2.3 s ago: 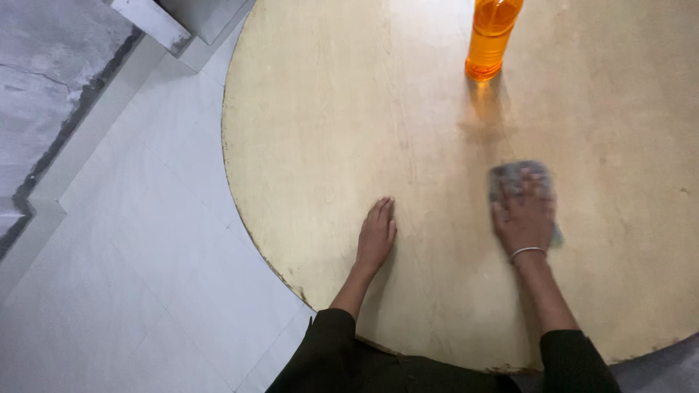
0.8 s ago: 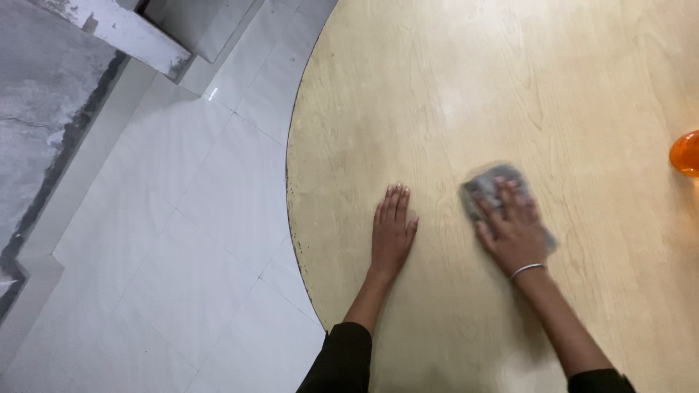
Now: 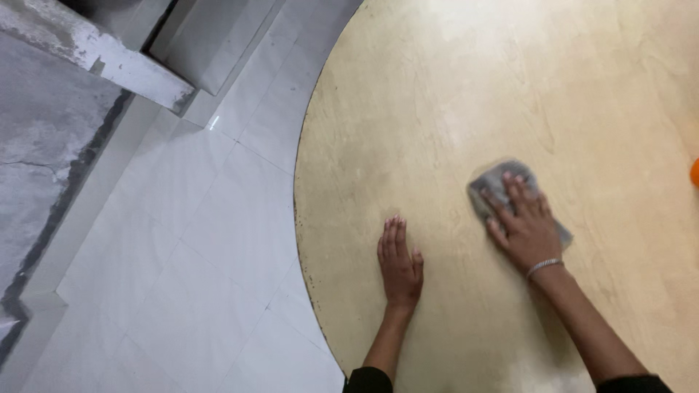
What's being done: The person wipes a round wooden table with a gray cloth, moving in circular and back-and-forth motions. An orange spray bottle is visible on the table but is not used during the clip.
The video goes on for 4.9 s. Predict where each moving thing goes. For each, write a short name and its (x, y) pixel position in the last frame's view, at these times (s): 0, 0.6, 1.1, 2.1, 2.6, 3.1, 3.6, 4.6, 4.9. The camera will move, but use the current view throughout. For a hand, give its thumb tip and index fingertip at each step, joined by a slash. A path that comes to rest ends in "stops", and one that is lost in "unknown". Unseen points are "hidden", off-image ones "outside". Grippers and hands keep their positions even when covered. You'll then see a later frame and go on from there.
gray cloth: (513, 204) (367, 277) (547, 321) outside outside outside outside (566, 128) (474, 20)
left hand: (415, 248)/(400, 221) (341, 280)/(326, 261) (435, 359)/(423, 326) outside outside (498, 388)/(521, 361) (454, 340)/(485, 309) (401, 110)/(421, 87) (375, 59)/(386, 29)
right hand: (485, 223)/(482, 189) (358, 304)/(341, 272) (508, 315)/(536, 289) outside outside outside (604, 369)/(655, 364) (527, 113)/(571, 99) (441, 17)/outside

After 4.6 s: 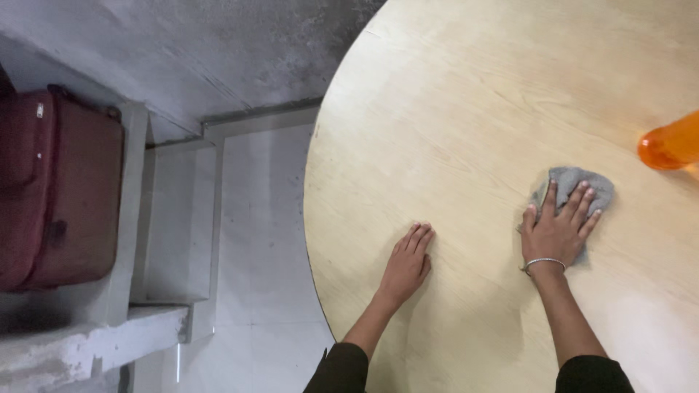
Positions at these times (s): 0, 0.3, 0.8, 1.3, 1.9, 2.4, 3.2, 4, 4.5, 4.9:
gray cloth: (570, 206) (434, 160) (422, 151) (302, 203) (331, 245) (522, 293) outside (479, 292) (496, 273) (506, 192)
left hand: (426, 256)/(430, 230) (378, 229)/(372, 203) (335, 197)/(323, 176) (283, 213)/(275, 202) (329, 251)/(315, 233) (409, 312)/(398, 279) (485, 374)/(485, 339) (403, 277)/(420, 251) (403, 224)/(422, 197) (455, 141)/(472, 111)
right hand: (529, 208)/(554, 181) (406, 169)/(416, 139) (400, 169)/(401, 139) (290, 230)/(278, 206) (334, 269)/(323, 242) (489, 287)/(517, 269) outside (451, 272)/(485, 265) (468, 247)/(501, 245) (470, 188)/(493, 167)

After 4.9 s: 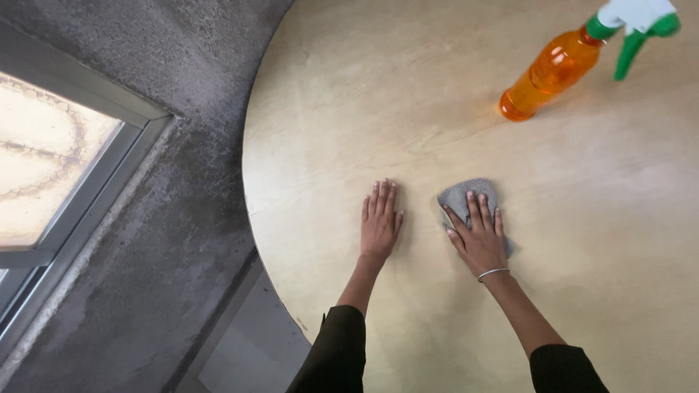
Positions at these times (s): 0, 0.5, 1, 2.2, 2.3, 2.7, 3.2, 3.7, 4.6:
gray cloth: (473, 213) (434, 86) (426, 179) (388, 122) (383, 117) (341, 182) (310, 122) (366, 104) (461, 56)
left hand: (403, 211)/(393, 183) (391, 192)/(381, 163) (381, 190)/(377, 162) (373, 188)/(362, 161) (363, 182)/(354, 158) (332, 187)/(335, 162) (305, 126)/(290, 104) (368, 111)/(355, 87) (460, 60)/(463, 33)
right hand: (448, 232)/(446, 205) (413, 104)/(412, 77) (408, 201)/(399, 172) (369, 136)/(369, 108) (365, 128)/(366, 102) (326, 202)/(331, 171) (304, 141)/(298, 109) (358, 123)/(360, 90) (427, 64)/(461, 30)

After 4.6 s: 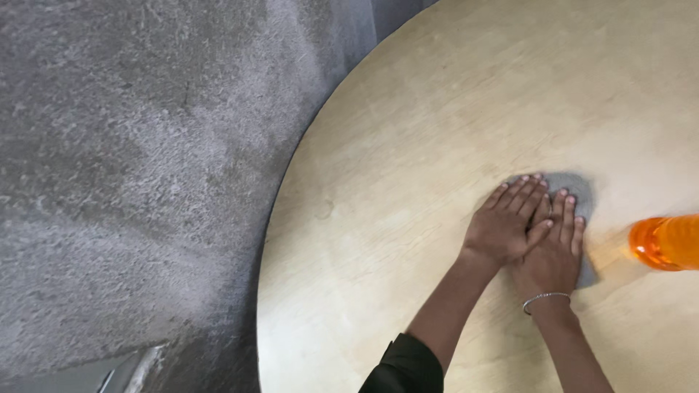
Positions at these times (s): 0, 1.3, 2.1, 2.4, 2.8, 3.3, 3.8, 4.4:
gray cloth: (553, 219) (298, 260) (383, 366) (378, 294) (454, 301) (665, 378) (416, 392) outside
left hand: (549, 222)/(537, 182) (296, 273)/(268, 251) (389, 385)/(355, 343) (382, 301)/(352, 263) (454, 311)/(422, 270) (668, 384)/(626, 324) outside/(374, 369) outside
right hand: (505, 232)/(548, 191) (295, 286)/(276, 252) outside/(364, 356) (362, 327)/(360, 281) (440, 328)/(438, 285) outside/(649, 353) outside/(389, 382) outside

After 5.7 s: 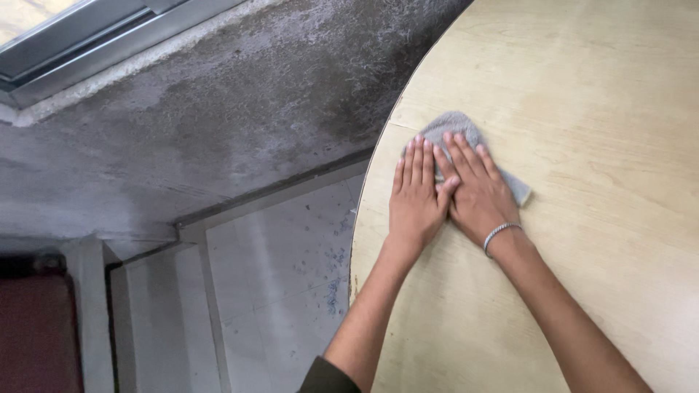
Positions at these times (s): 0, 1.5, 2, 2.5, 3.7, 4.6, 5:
gray cloth: (461, 160) (400, 280) outside outside outside (696, 351) (545, 285)
left hand: (455, 178)/(426, 143) (402, 297)/(365, 262) outside/(501, 355) outside/(570, 382) outside (577, 377)/(553, 338) (459, 358)/(434, 324)
right hand: (441, 185)/(437, 145) (386, 316)/(374, 275) outside/(519, 376) outside outside (642, 355)/(646, 313) (504, 302)/(500, 274)

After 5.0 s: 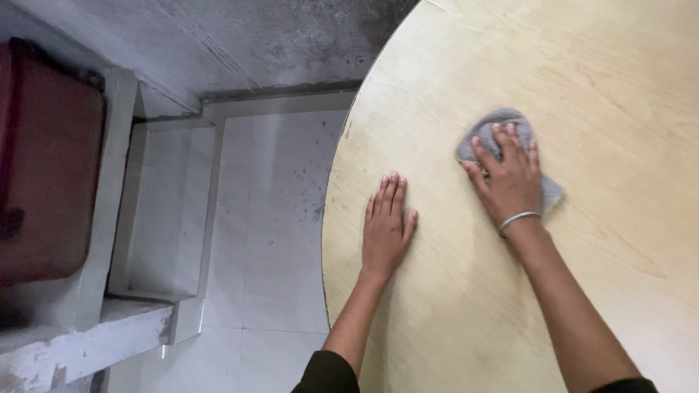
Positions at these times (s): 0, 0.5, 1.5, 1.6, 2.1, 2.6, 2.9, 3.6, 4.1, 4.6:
gray cloth: (505, 159) (475, 150) (369, 162) (376, 176) (376, 212) (477, 239) outside outside outside outside
left hand: (414, 212)/(400, 180) (409, 204)/(397, 172) (361, 194)/(342, 170) (358, 194)/(340, 170) (347, 216)/(330, 191) (462, 273)/(444, 238) (588, 315)/(579, 270) outside outside outside
right hand: (465, 171)/(469, 147) (451, 167)/(445, 132) (356, 190)/(339, 164) (365, 206)/(346, 184) (361, 245)/(346, 219) (452, 258)/(447, 225) (651, 254)/(666, 218) outside outside outside

